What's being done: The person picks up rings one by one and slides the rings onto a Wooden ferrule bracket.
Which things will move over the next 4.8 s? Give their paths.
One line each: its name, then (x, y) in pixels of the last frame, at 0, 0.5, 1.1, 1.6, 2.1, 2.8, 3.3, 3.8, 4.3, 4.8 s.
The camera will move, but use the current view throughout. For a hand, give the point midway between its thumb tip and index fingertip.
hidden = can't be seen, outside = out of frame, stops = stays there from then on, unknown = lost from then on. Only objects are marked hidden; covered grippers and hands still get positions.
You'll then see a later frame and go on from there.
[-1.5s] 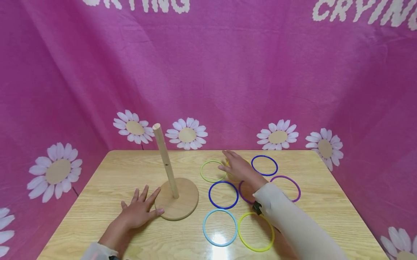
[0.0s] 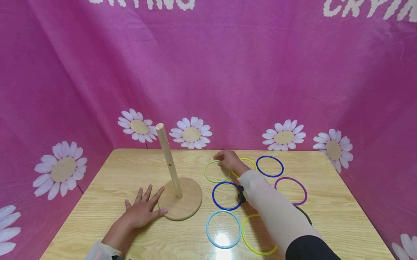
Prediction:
light green ring: (217, 171) (216, 172) (213, 169) (212, 165) (208, 159) (195, 142) (188, 123) (173, 124) (172, 140) (175, 155)
right hand: (219, 160) (220, 160) (219, 158) (219, 153) (215, 148) (205, 130) (201, 112) (187, 111) (185, 127) (187, 141)

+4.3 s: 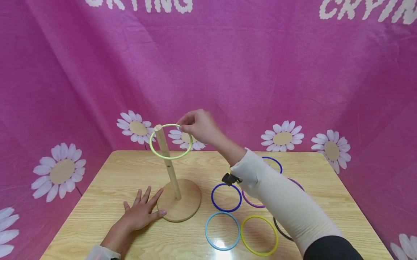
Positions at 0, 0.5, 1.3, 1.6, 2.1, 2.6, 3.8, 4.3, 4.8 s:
light green ring: (171, 142) (174, 156) (176, 175) (177, 180) (181, 190) (183, 195) stops
right hand: (184, 128) (185, 142) (187, 160) (188, 166) (192, 174) (193, 181) (194, 180) (203, 173) (218, 164)

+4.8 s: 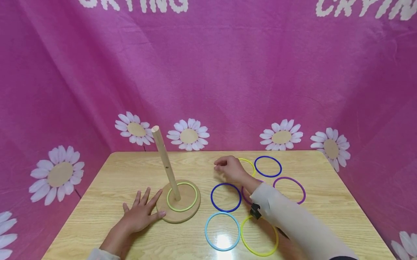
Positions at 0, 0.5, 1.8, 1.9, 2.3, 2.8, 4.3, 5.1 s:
yellow ring: (242, 169) (242, 169) (242, 169) (242, 169) (241, 169) (239, 169) (218, 159) (193, 135)
right hand: (217, 164) (228, 157) (238, 157) (239, 158) (239, 158) (240, 158) (224, 147) (202, 123)

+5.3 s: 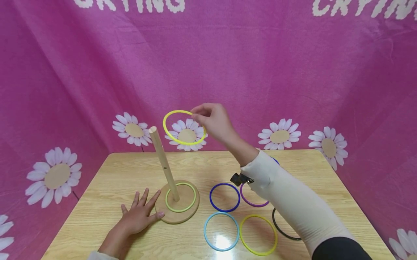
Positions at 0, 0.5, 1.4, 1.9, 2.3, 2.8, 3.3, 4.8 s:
yellow ring: (184, 128) (167, 134) (174, 165) (178, 180) (180, 190) (180, 195) stops
right hand: (195, 116) (180, 121) (184, 150) (187, 165) (190, 174) (192, 180) (191, 182) (210, 169)

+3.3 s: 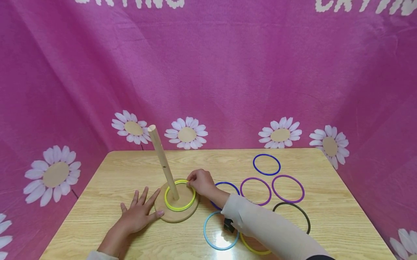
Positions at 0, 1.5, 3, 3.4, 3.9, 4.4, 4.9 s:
right hand: (191, 181) (210, 168) (264, 150) (269, 152) stops

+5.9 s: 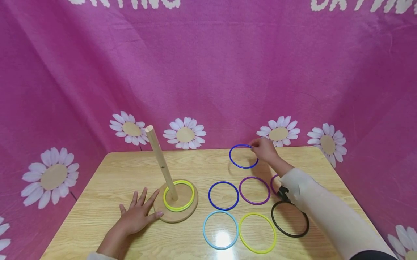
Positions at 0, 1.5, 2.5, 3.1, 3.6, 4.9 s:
dark blue ring: (244, 156) (195, 138) (161, 136) (167, 157) (173, 172) (179, 193)
right hand: (252, 146) (206, 126) (176, 121) (179, 141) (185, 156) (193, 179)

